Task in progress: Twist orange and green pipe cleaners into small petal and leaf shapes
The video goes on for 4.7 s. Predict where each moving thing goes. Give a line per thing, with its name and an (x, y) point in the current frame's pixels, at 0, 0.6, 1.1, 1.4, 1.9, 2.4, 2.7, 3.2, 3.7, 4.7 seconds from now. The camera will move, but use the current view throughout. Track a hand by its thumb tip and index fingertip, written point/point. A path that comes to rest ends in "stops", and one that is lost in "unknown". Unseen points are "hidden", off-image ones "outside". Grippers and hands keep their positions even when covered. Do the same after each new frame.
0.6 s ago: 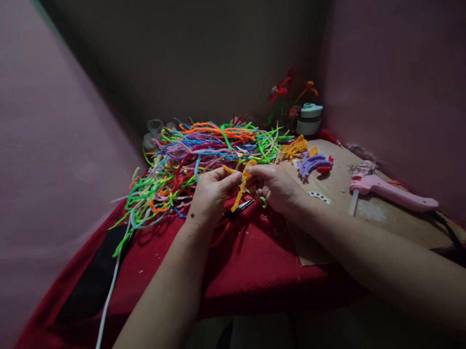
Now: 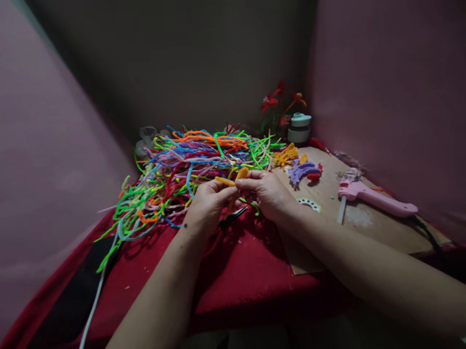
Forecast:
left hand: (243, 189)/(241, 187) (240, 189)/(237, 195) (239, 192)/(236, 197) (237, 190)/(236, 193) (240, 194)/(240, 194) (239, 187)/(235, 180) (239, 184)/(235, 181) (237, 189)/(243, 191) (232, 192)/(232, 197) (234, 189)/(237, 204)
right hand: (236, 181)/(239, 181) (238, 177)/(237, 181) (240, 183)/(239, 187) (240, 176)/(237, 181) (236, 178)/(238, 182) (237, 184)/(235, 186) (237, 183)/(235, 187) (240, 184)/(245, 188) (237, 188)/(231, 190) (238, 189)/(237, 191)

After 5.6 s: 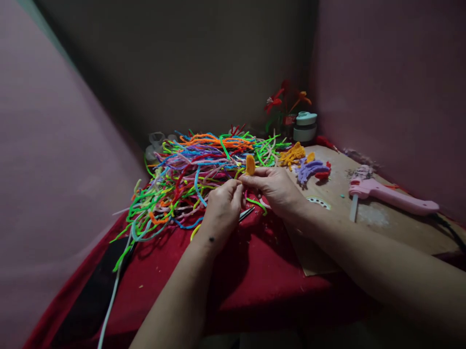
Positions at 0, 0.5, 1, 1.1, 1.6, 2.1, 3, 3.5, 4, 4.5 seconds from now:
orange pipe cleaner petal: (249, 172) (247, 174) (233, 181) (230, 182) (229, 184) (241, 187) (245, 188) (248, 184) (241, 181) (245, 179)
left hand: (244, 186)/(246, 199) (239, 178)/(237, 176) (242, 182)/(242, 188) (240, 181)/(238, 189) (237, 182)/(236, 192) (250, 198)/(244, 206) (252, 193)/(245, 198) (253, 188)/(252, 194) (248, 185)/(247, 191) (248, 191)/(249, 188)
right hand: (241, 179)/(241, 182) (240, 179)/(244, 186) (234, 195)/(241, 204) (233, 198)/(241, 209) (234, 198)/(244, 208) (238, 187)/(235, 183) (245, 169)/(251, 184) (245, 164)/(253, 181) (241, 182)/(242, 181) (245, 177)/(249, 181)

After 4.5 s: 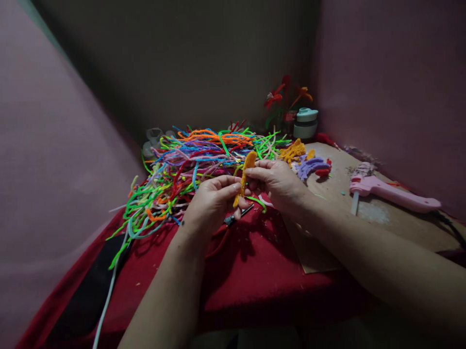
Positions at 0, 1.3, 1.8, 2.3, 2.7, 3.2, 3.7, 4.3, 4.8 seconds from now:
left hand: (248, 187)/(248, 184) (251, 186)/(258, 191) (252, 183)/(257, 187) (243, 183)/(244, 190) (229, 176)/(235, 177) (229, 164)/(226, 172) (229, 168)/(224, 179) (224, 170)/(222, 180) (226, 171)/(223, 178)
right hand: (244, 173)/(249, 177) (244, 172)/(246, 171) (246, 169)/(251, 165) (247, 170)/(253, 168) (244, 173)/(246, 172) (240, 178)/(240, 177) (237, 192)/(234, 189) (237, 191)/(237, 189) (237, 187)/(233, 182)

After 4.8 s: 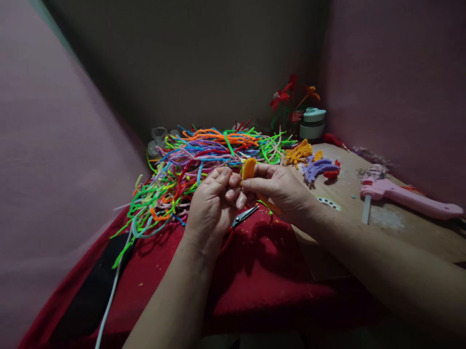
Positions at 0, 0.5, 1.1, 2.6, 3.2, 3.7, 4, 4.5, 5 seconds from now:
left hand: (232, 171)/(229, 178) (233, 173)/(229, 184) (225, 167)/(225, 167) (244, 185)/(250, 187) (249, 181)/(249, 181) (244, 179)/(252, 177) (243, 181)/(252, 177) (248, 184)/(248, 179) (240, 180)/(241, 183)
right hand: (244, 188)/(240, 182) (247, 193)/(238, 189) (242, 190)/(239, 185) (246, 181)/(239, 186) (249, 180)/(245, 181) (248, 175)/(247, 176) (246, 177)/(250, 177) (245, 177)/(251, 183) (244, 191)/(242, 185)

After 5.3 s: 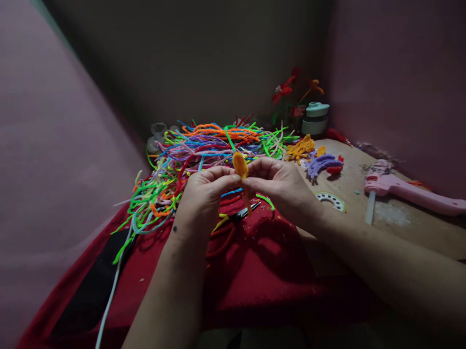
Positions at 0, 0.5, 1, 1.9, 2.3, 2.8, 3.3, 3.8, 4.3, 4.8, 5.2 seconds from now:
orange pipe cleaner petal: (243, 174) (246, 173) (247, 182) (243, 187) (243, 175) (244, 176) (245, 182) (251, 171) (259, 163) (254, 168) (250, 170)
left hand: (242, 178)/(241, 178) (249, 181)/(249, 174) (252, 194)/(250, 181) (247, 197)/(249, 185) (243, 177)/(243, 171) (244, 177)/(245, 170) (244, 171)/(244, 172) (251, 182)/(249, 182) (254, 175)/(248, 174) (264, 180)/(255, 172) (259, 177)/(253, 175)
right hand: (242, 181)/(245, 178) (248, 171)/(253, 174) (247, 180)/(248, 188) (245, 187)/(247, 190) (245, 181)/(243, 182) (242, 184)/(245, 187) (241, 193)/(245, 196) (246, 175)/(247, 178) (253, 164)/(257, 166) (251, 172)/(253, 173) (250, 173)/(253, 176)

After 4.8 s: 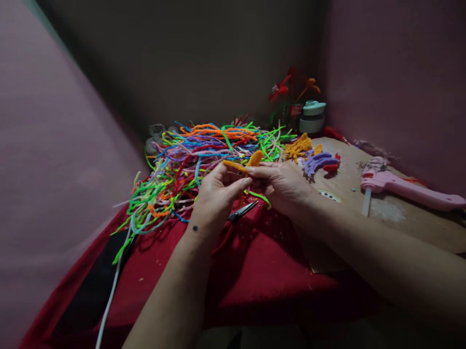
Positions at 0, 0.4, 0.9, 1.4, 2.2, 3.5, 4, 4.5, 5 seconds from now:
orange pipe cleaner petal: (249, 168) (245, 169) (246, 169) (243, 172) (253, 170) (248, 165) (256, 165) (234, 177) (234, 176)
left hand: (259, 179)/(250, 171) (254, 177)/(248, 174) (246, 178)/(245, 176) (244, 178)/(243, 184) (246, 180)/(246, 185) (249, 178)/(247, 195) (245, 188)/(245, 196) (236, 168)/(237, 170) (242, 174)/(241, 181)
right hand: (246, 171)/(248, 172) (245, 173)/(248, 175) (245, 173)/(250, 176) (245, 178)/(241, 178) (250, 181)/(260, 181) (242, 169)/(246, 177) (251, 166)/(253, 169) (235, 193)/(239, 201) (236, 197)/(241, 204)

